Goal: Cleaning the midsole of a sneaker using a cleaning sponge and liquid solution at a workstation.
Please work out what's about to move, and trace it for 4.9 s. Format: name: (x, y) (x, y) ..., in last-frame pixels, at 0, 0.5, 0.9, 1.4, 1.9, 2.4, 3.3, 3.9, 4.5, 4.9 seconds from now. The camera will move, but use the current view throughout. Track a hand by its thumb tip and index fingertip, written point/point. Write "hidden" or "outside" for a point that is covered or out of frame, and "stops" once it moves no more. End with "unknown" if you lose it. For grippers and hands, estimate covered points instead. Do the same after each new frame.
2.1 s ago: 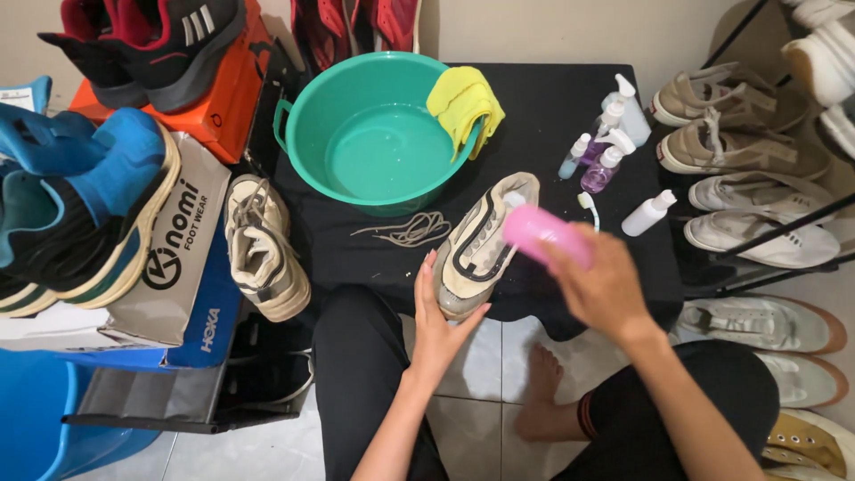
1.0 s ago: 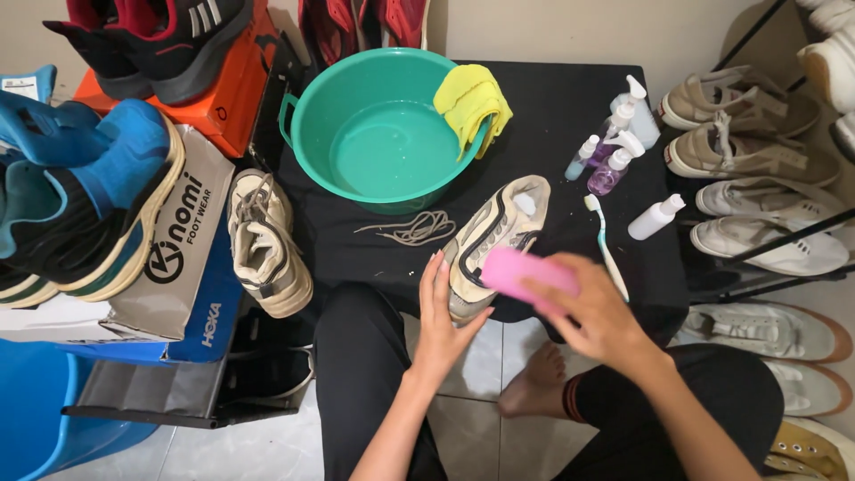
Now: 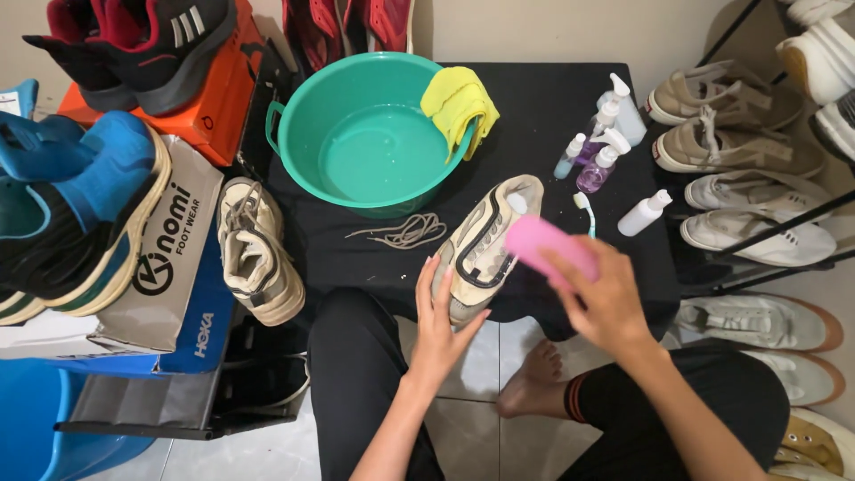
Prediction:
pink scrub brush: (552, 250) (524, 278) (507, 265) (534, 240) (520, 259) (525, 258) (542, 245) (543, 273) (548, 264) (570, 229)
left hand: (489, 309)/(449, 266) (487, 311)/(453, 264) (490, 310)/(450, 262) (490, 312)/(451, 264) (489, 313)/(447, 265) (489, 313)/(451, 267) (490, 313)/(453, 268) (487, 312)/(444, 263) (485, 311)/(440, 262) (480, 309)/(432, 256)
right hand: (556, 283)/(549, 257) (534, 309)/(519, 285) (508, 286)/(491, 267) (538, 270)/(526, 245) (521, 288)/(515, 265) (527, 285)/(526, 269) (541, 280)/(530, 256) (552, 299)/(551, 273) (550, 295)/(551, 267) (580, 254)/(585, 218)

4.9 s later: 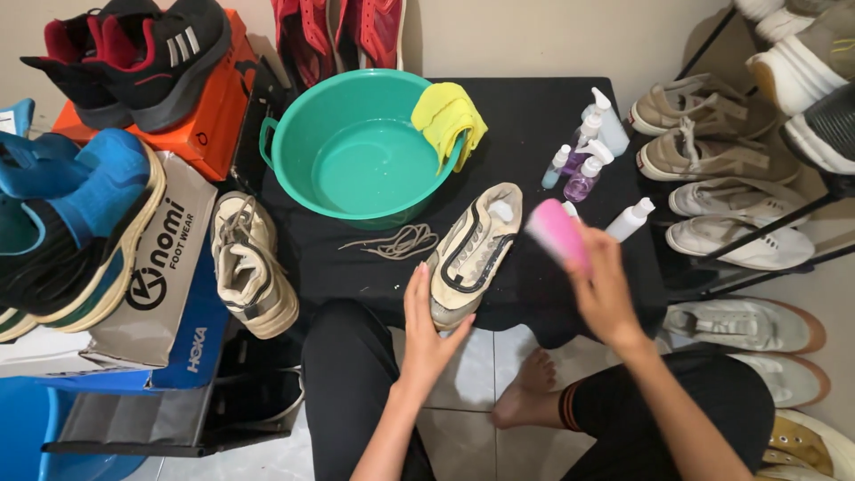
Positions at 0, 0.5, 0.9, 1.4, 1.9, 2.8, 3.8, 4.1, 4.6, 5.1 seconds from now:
pink scrub brush: (558, 237) (547, 228) (543, 237) (549, 243) (546, 248) (559, 244) (546, 246) (549, 245) (566, 227) (542, 237)
left hand: (473, 317)/(425, 266) (473, 316)/(428, 265) (474, 316)/(428, 267) (477, 318)/(438, 273) stops
right hand: (569, 261)/(572, 226) (547, 256)/(548, 224) (542, 265)/(543, 233) (546, 267)/(545, 241) (546, 273)/(545, 250) (559, 274)/(562, 242) (551, 273)/(545, 244) (551, 272)/(546, 242) (567, 256)/(562, 225) (550, 263)/(544, 237)

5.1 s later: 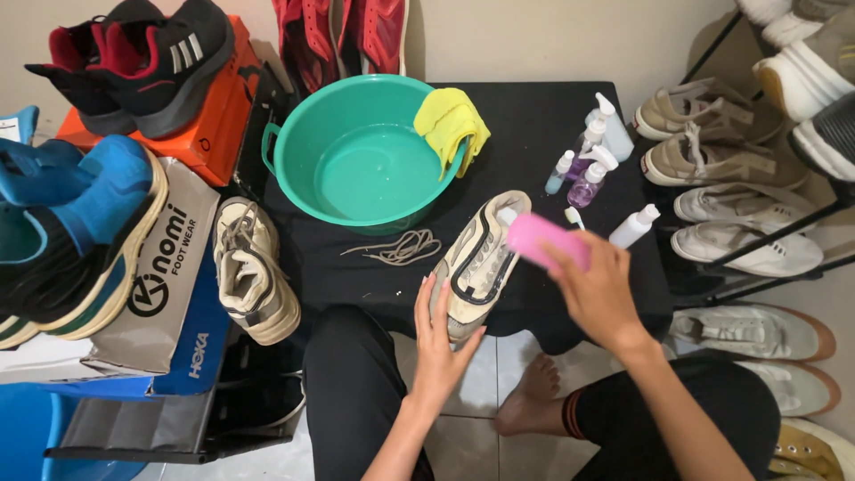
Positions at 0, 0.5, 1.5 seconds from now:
pink scrub brush: (548, 243) (562, 239) (583, 232)
left hand: (481, 324)/(447, 283) (481, 323)/(445, 281) (416, 287)/(391, 272)
right hand: (556, 270)/(551, 244) (571, 267)/(568, 239) (600, 239)/(595, 216)

